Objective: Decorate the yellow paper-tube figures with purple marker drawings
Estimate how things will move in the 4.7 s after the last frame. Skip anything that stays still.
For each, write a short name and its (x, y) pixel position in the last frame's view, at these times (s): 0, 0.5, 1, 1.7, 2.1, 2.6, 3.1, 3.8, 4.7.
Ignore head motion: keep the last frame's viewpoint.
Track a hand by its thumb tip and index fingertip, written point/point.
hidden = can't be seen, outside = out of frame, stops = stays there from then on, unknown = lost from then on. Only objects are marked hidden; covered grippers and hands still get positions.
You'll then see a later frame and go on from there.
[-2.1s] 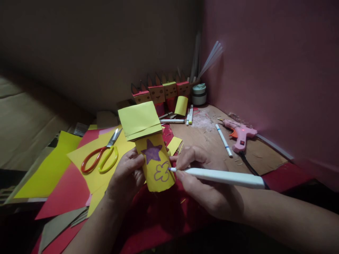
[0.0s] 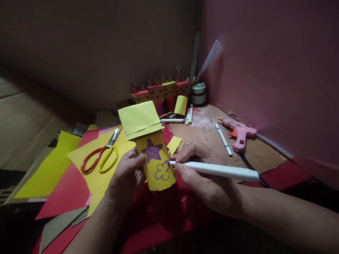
right hand: (175, 168)/(181, 167) (175, 167)/(181, 166) (178, 172)/(183, 171) (177, 172)/(184, 173) (176, 167)/(181, 167) (177, 174)/(184, 174) (177, 172)/(184, 174) (175, 169)/(181, 170) (174, 168)/(180, 168)

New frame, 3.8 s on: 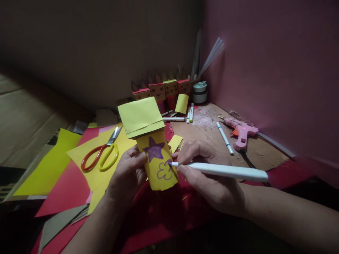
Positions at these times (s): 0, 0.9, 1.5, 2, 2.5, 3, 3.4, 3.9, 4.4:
left hand: (154, 153)/(155, 152) (154, 152)/(155, 150) (153, 152)/(156, 148) (153, 153)/(159, 139) (154, 154)/(159, 143) (155, 152)/(159, 139) (154, 154)/(156, 149) stops
right hand: (177, 167)/(183, 168) (176, 166)/(182, 166) (178, 172)/(186, 175) (178, 172)/(186, 174) (177, 167)/(183, 167) (176, 171)/(183, 171) (176, 171)/(184, 172) (175, 174)/(184, 175) (177, 174)/(186, 174)

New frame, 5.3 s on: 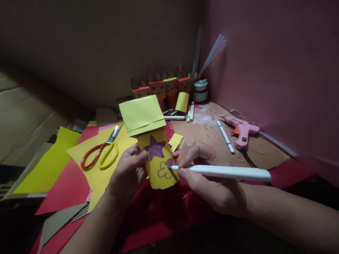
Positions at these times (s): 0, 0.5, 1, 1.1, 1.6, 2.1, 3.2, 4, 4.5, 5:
white marker with purple tip: (221, 171) (221, 170) (220, 169) (221, 170) (220, 173) (219, 171) (217, 171) (215, 172) stops
right hand: (177, 171)/(186, 172) (177, 170)/(185, 172) (178, 167)/(185, 169) (177, 170)/(184, 171) (176, 170)/(183, 172) (176, 166)/(183, 168) (175, 164)/(181, 165) (173, 167)/(179, 168) (173, 169)/(178, 173) (175, 172)/(180, 177)

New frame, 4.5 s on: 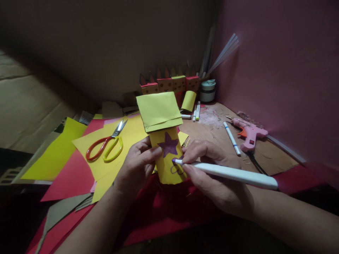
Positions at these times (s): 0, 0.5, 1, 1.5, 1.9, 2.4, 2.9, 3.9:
white marker with purple tip: (226, 172) (227, 174) (228, 173) (234, 171) (234, 170) (233, 168) (230, 169) (229, 172)
right hand: (183, 166)/(189, 170) (184, 169)/(190, 174) (185, 168)/(192, 174) (187, 166)/(196, 168) (188, 165)/(195, 167) (187, 164)/(194, 166) (186, 163)/(191, 164) (184, 167)/(194, 173)

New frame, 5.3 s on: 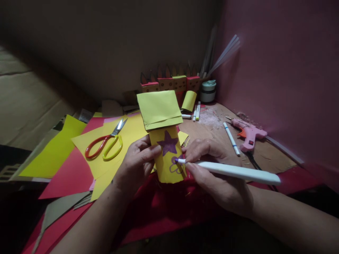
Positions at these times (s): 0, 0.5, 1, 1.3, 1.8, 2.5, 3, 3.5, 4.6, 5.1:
yellow paper-tube figure with box head and purple star: (163, 136) (163, 137) (163, 136) (163, 137) (163, 136) (161, 136) (161, 136) (160, 135) (162, 136) (153, 130)
white marker with purple tip: (228, 170) (229, 171) (231, 170) (230, 171) (229, 170) (232, 170) (232, 170) (236, 169) (231, 176) (230, 166)
left hand: (167, 146)/(172, 137) (168, 146)/(171, 138) (167, 145)/(170, 138) (167, 146)/(171, 139) (166, 146)/(170, 138) (165, 145)/(167, 138) (165, 145)/(167, 139) (165, 145)/(166, 138) (165, 145)/(168, 137) (156, 138)/(163, 132)
right hand: (185, 164)/(192, 167) (184, 166)/(194, 172) (186, 164)/(194, 169) (185, 165)/(195, 171) (186, 164)/(192, 166) (188, 165)/(194, 168) (187, 165)/(195, 168) (190, 165)/(198, 167) (184, 170)/(190, 174) (194, 148)/(190, 147)

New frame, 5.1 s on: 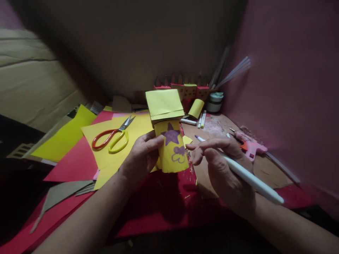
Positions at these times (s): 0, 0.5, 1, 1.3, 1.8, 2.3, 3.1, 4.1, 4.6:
yellow paper-tube figure with box head and purple star: (167, 130) (159, 121) (160, 123) (159, 122) (155, 121) (155, 119) (156, 120) stops
white marker with purple tip: (238, 169) (198, 154) (233, 151) (225, 169) (218, 169) (217, 168) (215, 167) (213, 169) (212, 167)
left hand: (170, 137)/(175, 133) (167, 131)/(167, 118) (170, 133)/(167, 119) (173, 134)/(168, 121) (172, 135)/(165, 119) (173, 136)/(164, 117) (174, 137)/(165, 122) stops
right hand: (205, 150)/(202, 149) (168, 157)/(186, 129) (201, 135)/(193, 131) (194, 155)/(195, 149) (190, 153)/(191, 151) (189, 152)/(190, 150) (188, 152)/(189, 150) (185, 155)/(188, 154) (184, 155)/(187, 152)

